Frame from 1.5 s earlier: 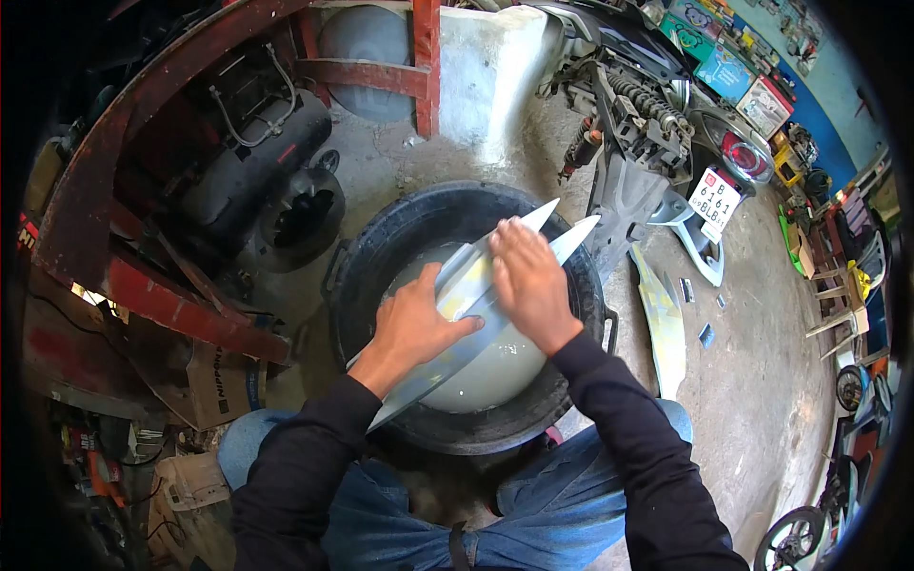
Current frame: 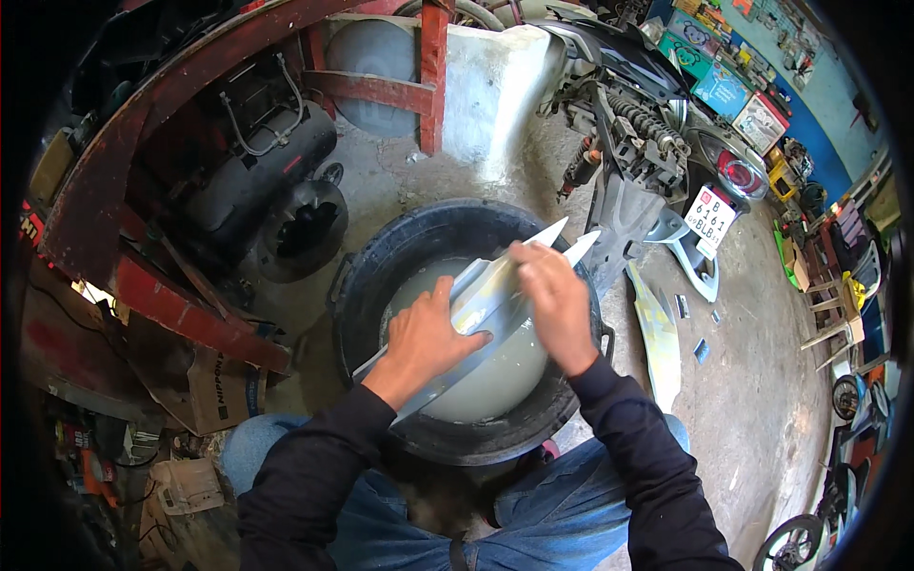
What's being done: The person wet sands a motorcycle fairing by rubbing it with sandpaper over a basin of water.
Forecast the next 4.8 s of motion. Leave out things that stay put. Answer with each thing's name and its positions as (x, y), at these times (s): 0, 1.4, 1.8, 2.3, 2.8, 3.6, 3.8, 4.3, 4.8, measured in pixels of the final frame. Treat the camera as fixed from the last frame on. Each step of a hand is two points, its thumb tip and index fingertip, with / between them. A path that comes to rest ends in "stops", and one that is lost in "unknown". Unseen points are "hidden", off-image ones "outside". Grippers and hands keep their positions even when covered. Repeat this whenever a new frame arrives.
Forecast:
small dark piece of sandpaper: (514, 257) hidden hidden hidden (513, 252) (522, 243) (520, 244) (553, 243) (552, 254)
right hand: (525, 268)/(517, 254) (509, 267)/(510, 245) (499, 283)/(497, 261) (503, 272)/(500, 252) (497, 278)/(496, 255) (508, 267)/(508, 243) (503, 272)/(502, 248) (567, 233)/(545, 229) (567, 236)/(554, 230)

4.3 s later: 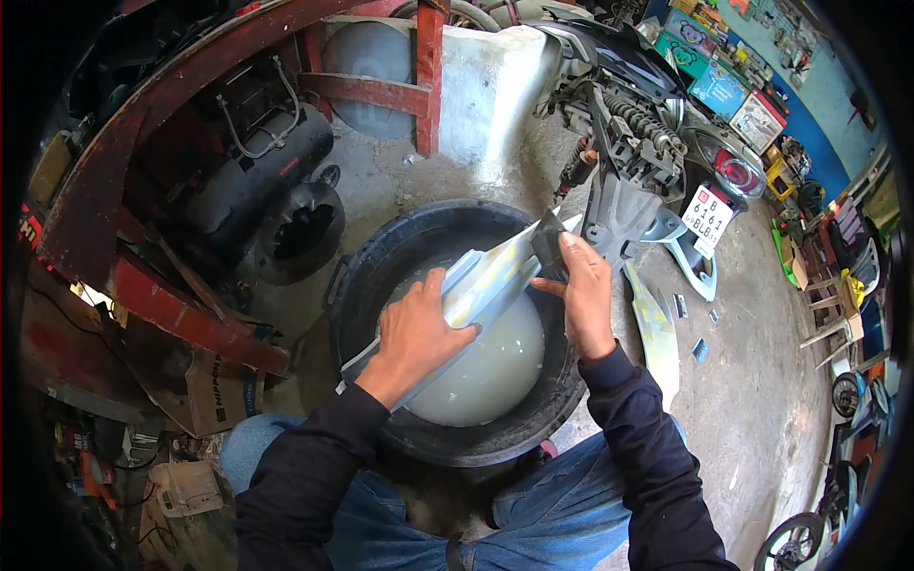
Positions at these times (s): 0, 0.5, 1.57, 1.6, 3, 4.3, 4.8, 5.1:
small dark piece of sandpaper: (550, 243) (548, 254) (515, 249) (505, 258) (519, 246) (509, 259) (505, 260) (484, 282)
right hand: (563, 233)/(542, 230) (563, 236)/(551, 231) (505, 284)/(501, 249) (503, 285)/(498, 252) (516, 271)/(511, 239) (505, 281)/(504, 252) (504, 284)/(499, 256) (490, 303)/(481, 274)

